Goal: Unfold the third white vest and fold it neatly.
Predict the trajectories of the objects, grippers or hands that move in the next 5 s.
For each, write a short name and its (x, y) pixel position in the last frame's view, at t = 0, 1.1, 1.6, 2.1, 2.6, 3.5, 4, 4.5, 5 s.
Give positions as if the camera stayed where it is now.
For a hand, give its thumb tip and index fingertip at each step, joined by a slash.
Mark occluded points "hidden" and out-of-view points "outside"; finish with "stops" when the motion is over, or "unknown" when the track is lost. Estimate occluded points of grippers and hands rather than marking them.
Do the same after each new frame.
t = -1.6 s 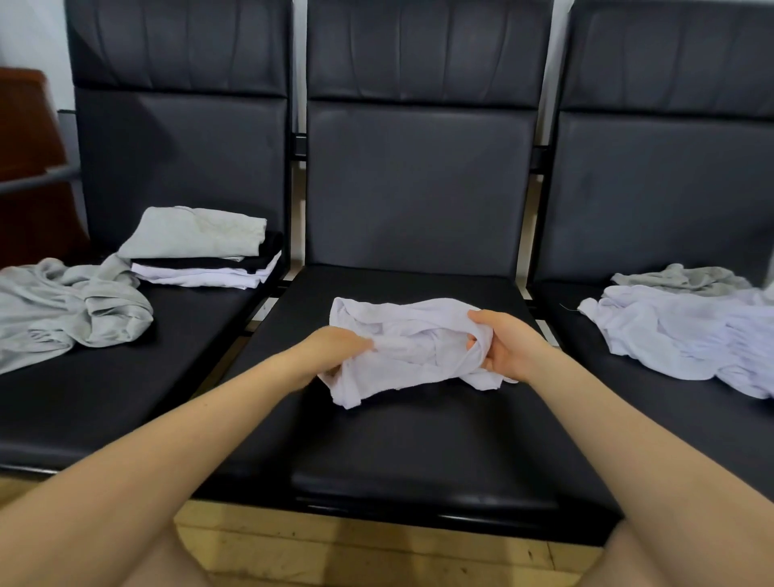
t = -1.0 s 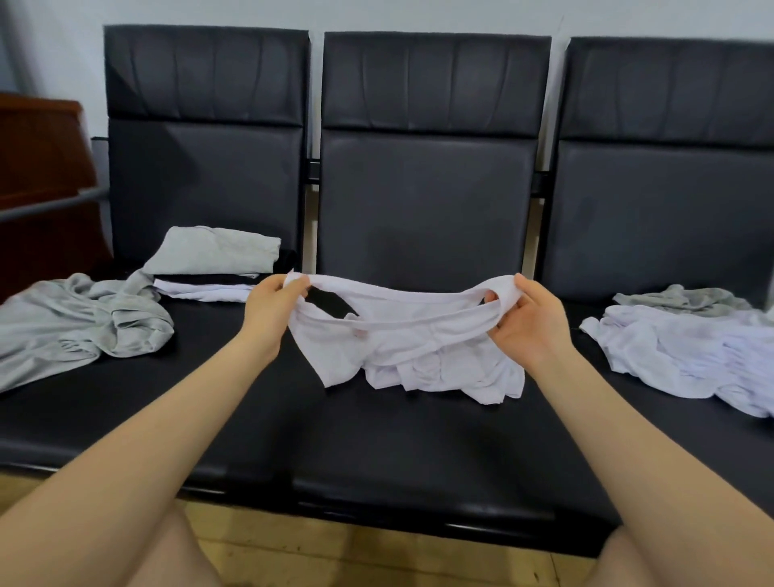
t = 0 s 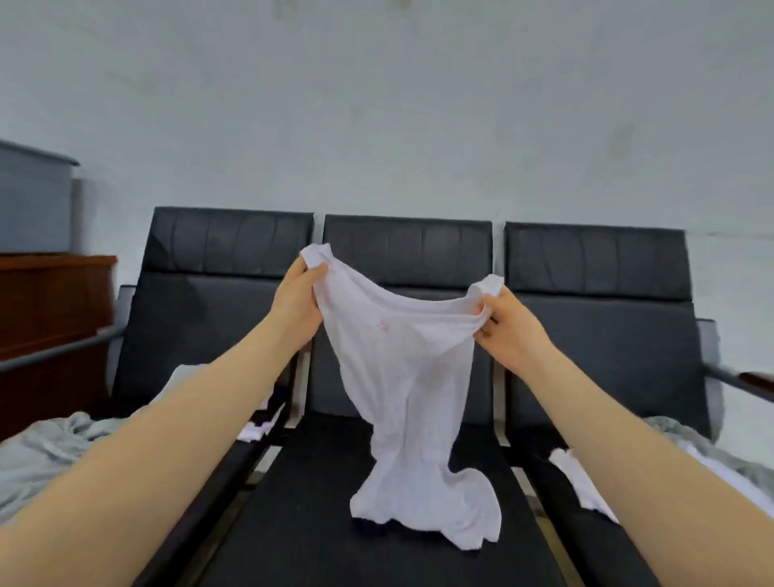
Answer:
white vest: (411, 393) (406, 551) (410, 567) (391, 553) (394, 560) stops
left hand: (327, 264)/(332, 253) (345, 442)/(325, 448) (390, 497)/(380, 517) (268, 471)/(277, 474) (354, 471)/(352, 472) (324, 433)/(330, 447) (339, 461)/(333, 463) (321, 472)/(307, 476) (329, 481)/(322, 490)
right hand: (480, 301)/(479, 288) (454, 441)/(449, 440) (449, 490)/(451, 505) (435, 514)/(439, 524) (406, 503)/(401, 500) (420, 482)/(425, 492) (434, 463)/(428, 456) (403, 486)/(416, 507) (419, 481)/(421, 492)

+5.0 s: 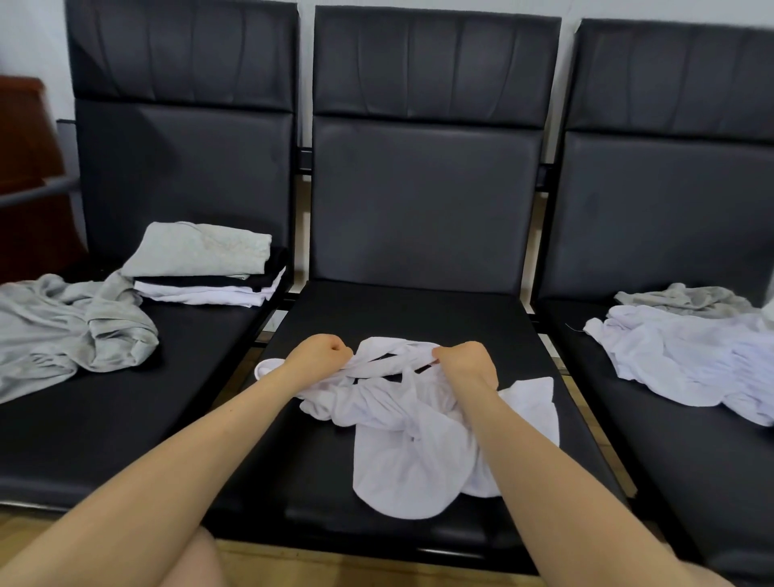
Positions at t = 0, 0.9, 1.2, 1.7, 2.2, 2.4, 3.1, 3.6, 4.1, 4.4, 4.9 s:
white vest: (417, 426) (433, 386) (433, 266) (409, 97) (541, 64) (491, 221) (432, 344) (411, 333) (415, 394) (430, 417) (436, 429)
left hand: (342, 354)/(335, 362) (338, 220)/(347, 221) (294, 29)/(295, 16) outside unknown
right hand: (442, 355)/(444, 365) (485, 278)/(470, 278) (595, 56)/(590, 27) outside unknown

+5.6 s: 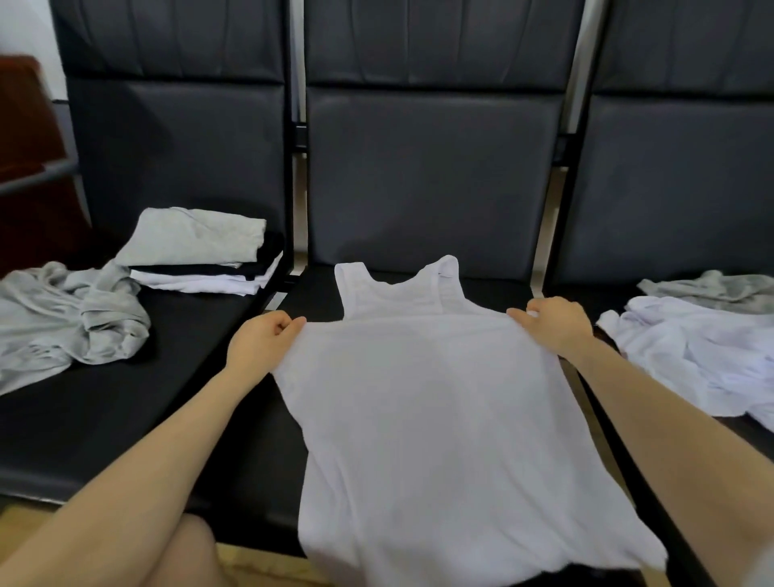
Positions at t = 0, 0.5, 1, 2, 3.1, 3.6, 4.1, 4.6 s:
white vest: (435, 424) (431, 428) (427, 443) (390, 471) (389, 424) (369, 468) (381, 473) (388, 455)
left hand: (299, 319)/(288, 340) (320, 385)/(303, 402) (331, 489)/(316, 482) (221, 449)/(217, 475) (256, 371)/(259, 350) outside/(382, 539) (365, 541)/(364, 542) (265, 383)/(269, 380)
right hand: (512, 308)/(531, 328) (547, 372)/(550, 371) (581, 463)/(603, 483) (595, 544)/(610, 584) (515, 356)/(519, 364) (489, 529)/(534, 532) (552, 558)/(566, 584) (523, 399)/(549, 436)

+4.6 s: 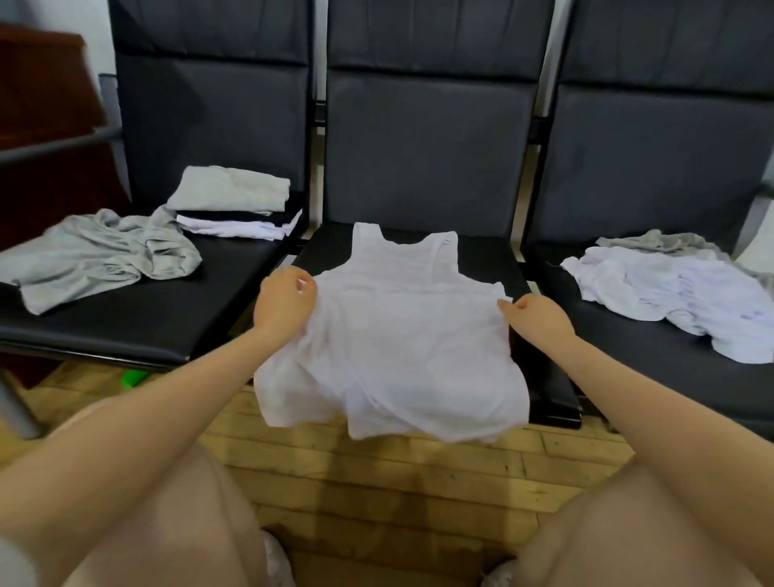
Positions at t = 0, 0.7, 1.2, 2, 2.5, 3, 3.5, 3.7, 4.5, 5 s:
white vest: (399, 339) (403, 346) (406, 344) (400, 297) (405, 325) (402, 344) (398, 342) (400, 339) (405, 300) (407, 294)
left hand: (307, 281)/(308, 283) (330, 249)/(322, 253) (342, 237)/(330, 250) (362, 174)/(360, 184) (377, 207)/(373, 212) (310, 276)/(308, 284) (343, 315)/(334, 304) (365, 355)/(371, 339) (403, 351)/(398, 337) (380, 286)/(389, 295)
right hand: (501, 301)/(519, 323) (473, 266)/(481, 269) (479, 258)/(482, 261) (441, 188)/(445, 191) (436, 237)/(440, 223) (438, 292)/(439, 287) (428, 334)/(433, 320) (427, 358)/(427, 353) (434, 312)/(429, 306) (424, 339)/(432, 324)

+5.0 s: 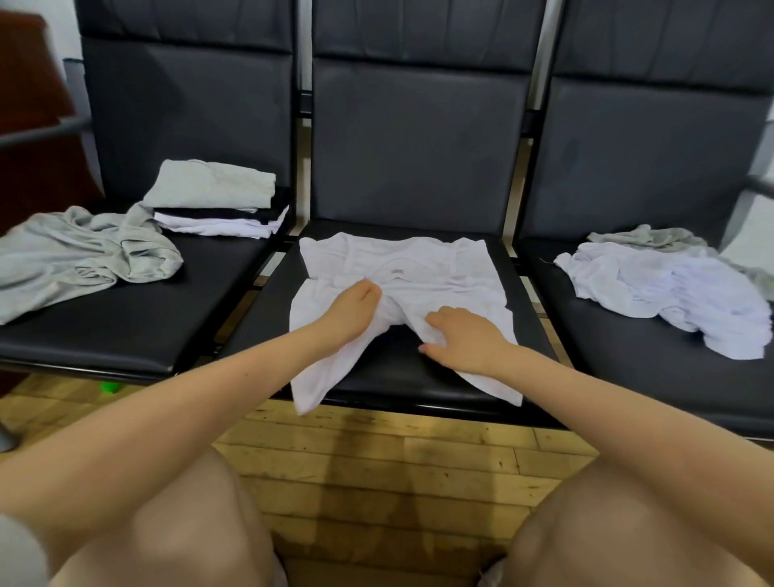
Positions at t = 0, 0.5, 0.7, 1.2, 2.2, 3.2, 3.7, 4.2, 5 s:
white vest: (403, 297) (407, 287) (403, 285) (413, 288) (394, 300) (399, 286) (397, 285) (402, 280) (405, 293)
left hand: (374, 289)/(384, 299) (386, 255)/(383, 268) (385, 258)/(381, 272) (347, 263)/(325, 275) (303, 256)/(303, 260) (308, 261)/(296, 255) (300, 294)/(278, 305) (274, 270)/(272, 281) (307, 295)/(291, 275)
right hand: (420, 344)/(428, 327) (464, 276)/(459, 276) (469, 281)/(461, 280) (505, 271)/(512, 286) (526, 279)/(523, 294) (489, 273)/(500, 284) (493, 308)/(510, 317) (544, 293)/(537, 297) (520, 305)/(531, 317)

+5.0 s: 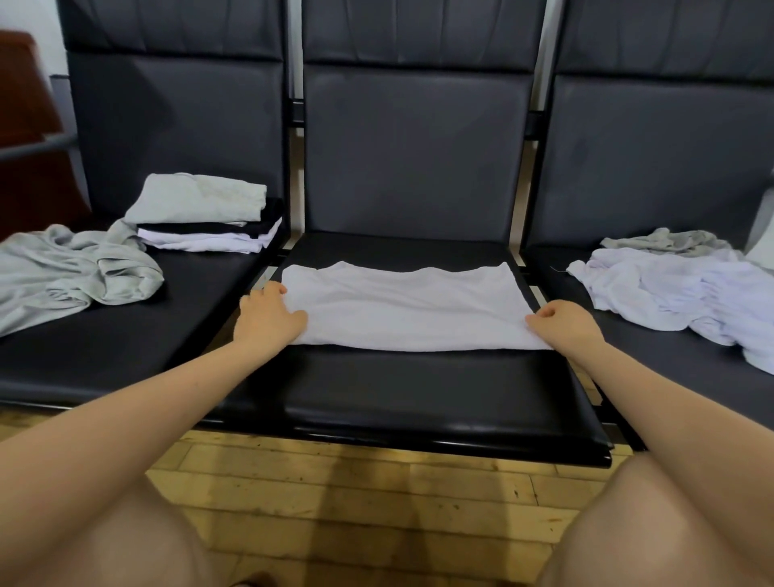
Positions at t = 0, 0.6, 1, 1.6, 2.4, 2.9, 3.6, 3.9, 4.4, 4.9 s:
white vest: (405, 309) (410, 311) (381, 308) (375, 313) (392, 312) (355, 303) (347, 308) (372, 294) (369, 286) (323, 263)
left hand: (297, 314)/(280, 292) (395, 308)/(383, 292) (357, 264)/(369, 276) (376, 282)/(378, 278) (377, 282)/(377, 282) (319, 259)/(335, 280) (328, 278)/(319, 294) (336, 264)/(338, 290) (341, 227)/(366, 238) (290, 227)/(292, 227)
right hand: (532, 319)/(545, 332) (501, 297)/(508, 302) (421, 247)/(422, 257) (427, 295)/(440, 313) (441, 293)/(443, 298) (369, 242)/(364, 261) (352, 300)/(366, 310) (378, 268)/(387, 254) (379, 258)/(379, 252) (339, 281)/(347, 278)

